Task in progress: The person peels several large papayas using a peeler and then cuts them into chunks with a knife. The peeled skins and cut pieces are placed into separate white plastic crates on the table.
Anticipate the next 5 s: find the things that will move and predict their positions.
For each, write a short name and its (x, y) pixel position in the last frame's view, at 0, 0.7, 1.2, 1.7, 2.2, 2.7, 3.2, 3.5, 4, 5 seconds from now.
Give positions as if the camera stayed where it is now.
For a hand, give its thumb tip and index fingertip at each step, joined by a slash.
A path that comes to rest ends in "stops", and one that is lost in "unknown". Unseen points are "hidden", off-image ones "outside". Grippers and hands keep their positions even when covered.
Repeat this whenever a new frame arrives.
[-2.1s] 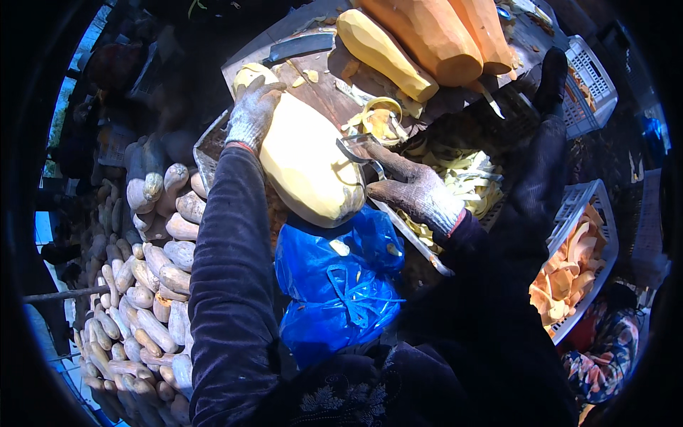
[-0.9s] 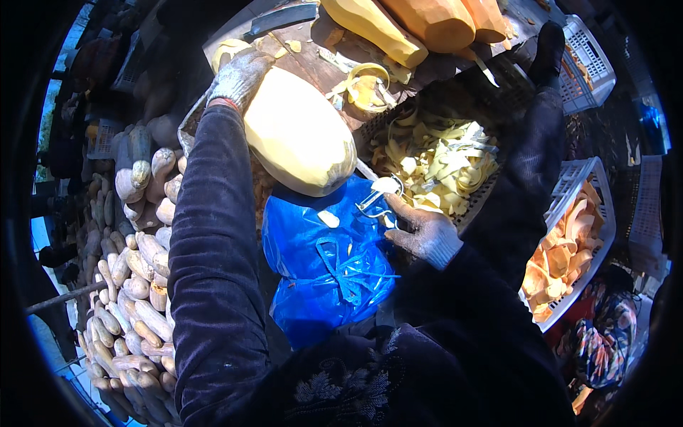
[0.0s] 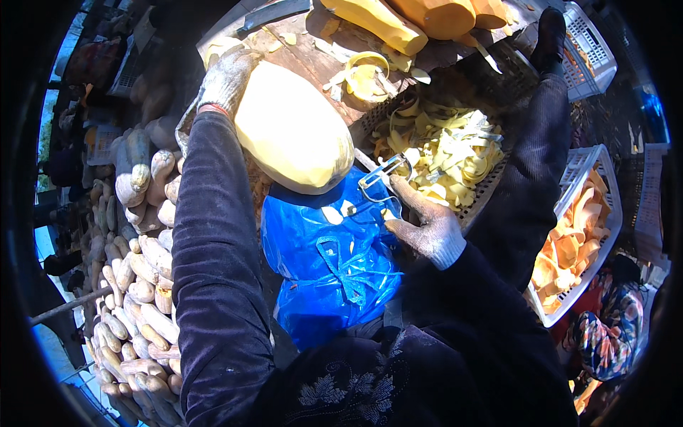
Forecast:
large pale yellow peeled papaya: (286, 121) (291, 114) (282, 127) (288, 126) (283, 128) (275, 135) (271, 143) (278, 134) (296, 122) (296, 119)
metal Y-shaped peeler: (385, 178) (395, 187) (385, 194) (384, 208) (379, 211) (359, 197) (354, 188) (303, 89) (371, 199) (401, 203)
left hand: (249, 67)/(256, 59) (237, 70)/(245, 62) (239, 76)/(244, 70) (235, 78)/(243, 70) (235, 80)/(241, 75) (226, 86)/(238, 78) (225, 89)/(236, 81) (237, 87)/(243, 82) (244, 78)/(249, 71) (241, 79)/(248, 68)
right hand: (386, 224)/(386, 178) (397, 221)/(401, 179) (395, 226)/(394, 180) (398, 237)/(390, 191) (392, 234)/(382, 190) (380, 224)/(365, 184) (383, 224)/(366, 190) (331, 127)/(332, 100) (395, 233)/(379, 176) (411, 242)/(411, 193)

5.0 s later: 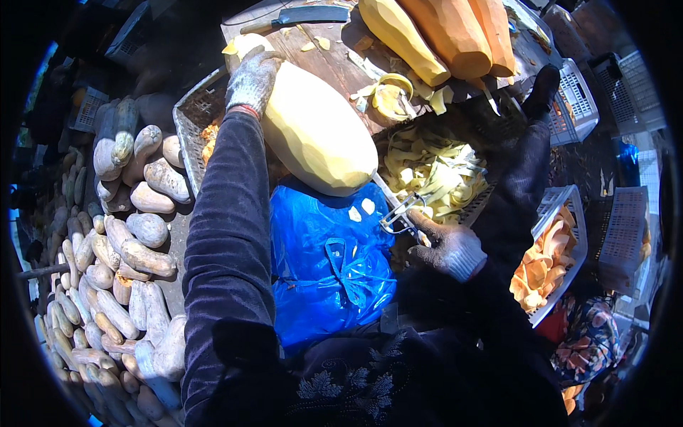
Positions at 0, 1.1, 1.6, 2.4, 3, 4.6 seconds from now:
large pale yellow peeled papaya: (311, 122) (304, 131) (303, 132) (302, 134) (297, 134) (287, 144)
metal Y-shaped peeler: (402, 215) (406, 108) (358, 114) (401, 167) (389, 153) (365, 152)
left hand: (270, 69)/(277, 61) (249, 90)/(254, 78) (272, 83)/(280, 78) (265, 83)/(275, 74) (268, 82)/(278, 73) (250, 91)/(260, 83)
right hand: (409, 250)/(412, 207) (383, 132)/(408, 108) (377, 154)/(365, 134) (407, 210)/(405, 162) (394, 208)/(397, 162) (380, 190)/(367, 158)

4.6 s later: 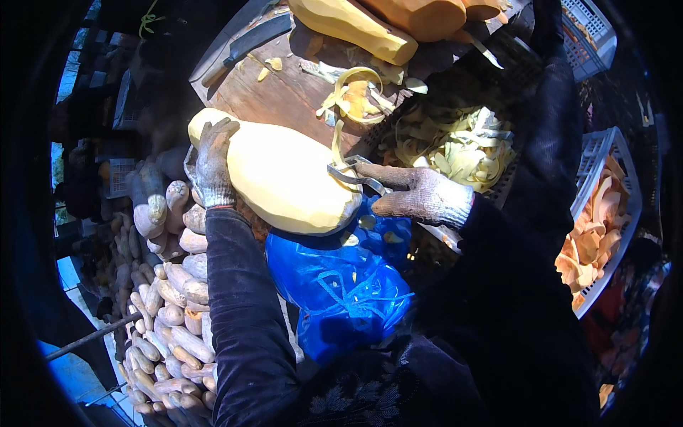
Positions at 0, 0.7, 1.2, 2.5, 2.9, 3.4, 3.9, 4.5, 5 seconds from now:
large pale yellow peeled papaya: (283, 174) (291, 169) (289, 153) (293, 144) (290, 146) (284, 151) (297, 143) (297, 143) (285, 141)
metal Y-shaped peeler: (350, 171) (392, 216) (366, 172) (390, 193) (392, 186) (391, 192) (408, 132) (387, 181) (406, 157)
left hand: (226, 138)/(234, 125) (227, 132)/(237, 116) (230, 128)/(236, 117) (235, 124)/(237, 112) (237, 121)/(240, 113) (231, 119)/(236, 113) (243, 120)/(244, 109) (240, 113)/(237, 112) (224, 128)/(224, 124)
right hand: (374, 211)/(357, 174) (410, 260)/(400, 206) (379, 235)/(382, 170) (399, 232)/(404, 192) (400, 231)/(400, 185) (401, 231)/(404, 176) (419, 173)/(406, 146) (395, 227)/(400, 178) (399, 201)/(413, 156)

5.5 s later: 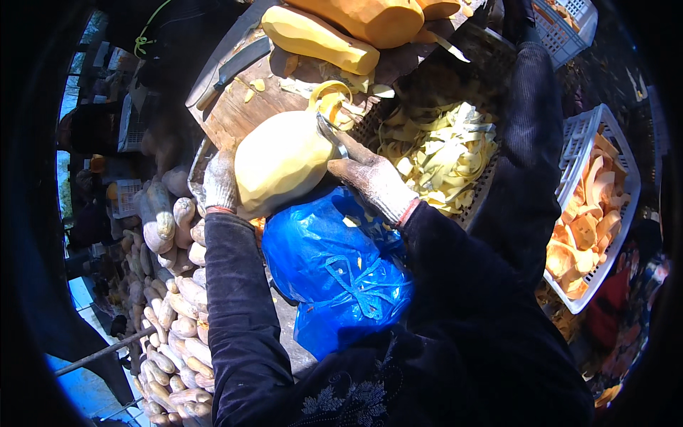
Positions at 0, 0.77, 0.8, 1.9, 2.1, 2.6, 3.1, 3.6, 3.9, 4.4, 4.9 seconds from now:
large pale yellow peeled papaya: (277, 163) (278, 165) (279, 165) (270, 147) (264, 152) (273, 154) (263, 168) (314, 123) (317, 123) (316, 112) (333, 101)
metal Y-shaped peeler: (331, 133) (324, 125) (323, 127) (289, 96) (275, 92) (247, 147) (245, 120) (314, 43) (329, 36) (278, 60) (405, 209)
left hand: (232, 153)/(235, 138) (233, 157)/(238, 146) (234, 156)/(239, 145) (228, 138)/(233, 141) (215, 129)/(229, 134) (231, 120)/(238, 114) (221, 156)/(240, 151) (265, 107)/(267, 99) (320, 162)/(321, 153) (390, 181)/(375, 158) (350, 175)/(369, 152)
right hand: (331, 166)/(334, 140) (329, 184)/(335, 143) (322, 172)/(328, 134) (284, 131)/(300, 102) (272, 122)/(289, 92) (265, 187)/(257, 143) (263, 163)/(260, 118) (307, 78)/(325, 43) (319, 72)/(341, 35) (295, 92)/(299, 41) (419, 255)/(422, 201)

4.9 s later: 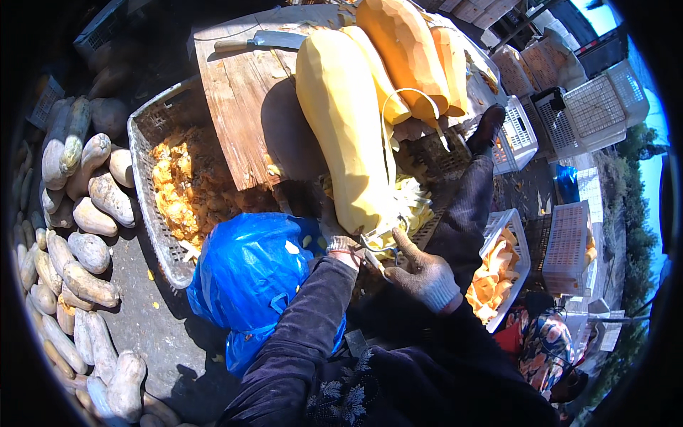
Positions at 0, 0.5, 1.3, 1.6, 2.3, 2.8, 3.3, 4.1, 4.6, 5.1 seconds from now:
metal Y-shaped peeler: (382, 236) (394, 265) (380, 213) (399, 234) (382, 234) (381, 239) (404, 153) (350, 48) (395, 203) (377, 222)
left hand: (323, 195)/(345, 183) (327, 185)/(352, 172) (328, 189)/(356, 182) (335, 181)/(356, 171) (335, 193)/(347, 179) (349, 197)/(362, 184) (319, 186)/(330, 180) (339, 208)/(337, 187) (324, 199)/(343, 183) (331, 187)/(350, 172)
right hand: (388, 275)/(397, 234) (395, 298)/(404, 263) (389, 256)/(385, 222) (393, 277)/(405, 239) (381, 269)/(377, 241) (376, 277)/(379, 243) (383, 177)/(407, 160) (346, 78)/(360, 53) (389, 240)/(399, 208) (384, 265)/(390, 221)

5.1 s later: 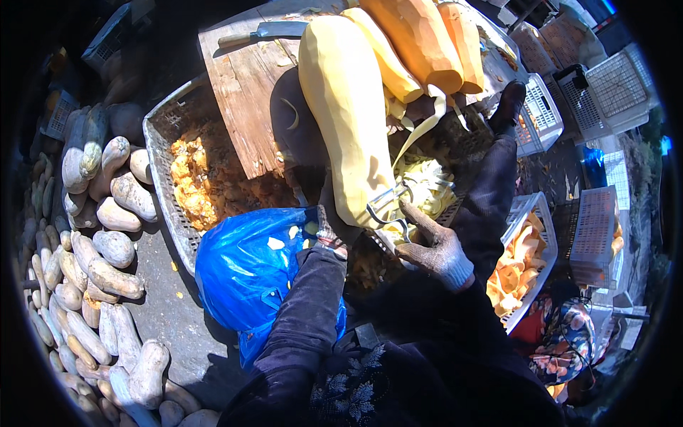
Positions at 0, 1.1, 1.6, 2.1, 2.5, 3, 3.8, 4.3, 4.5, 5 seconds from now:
large pale yellow peeled papaya: (348, 117) (342, 114) (348, 122) (351, 120) (354, 111) (359, 112) (356, 112) (369, 113) (364, 114) (380, 114)
metal Y-shaped peeler: (390, 205) (389, 59) (408, 161) (391, 239) (399, 239) (414, 252) (410, 187) (338, 25) (360, 78) (319, 25)
left hand: (341, 171)/(362, 155) (330, 165)/(353, 151) (346, 187)/(354, 169) (331, 175)/(361, 160) (335, 167)/(359, 156) (344, 169)/(366, 157) (344, 163)/(370, 153) (348, 175)/(370, 167) (341, 180)/(364, 171) (374, 182)/(395, 171)
right hand: (397, 250)/(404, 204) (381, 87)/(397, 66) (403, 211)/(413, 169) (397, 278)/(406, 233) (403, 279)/(414, 238) (413, 291)/(420, 251) (401, 234)/(420, 199) (341, 65)/(350, 29) (366, 121)/(373, 83) (328, 67)/(337, 31)

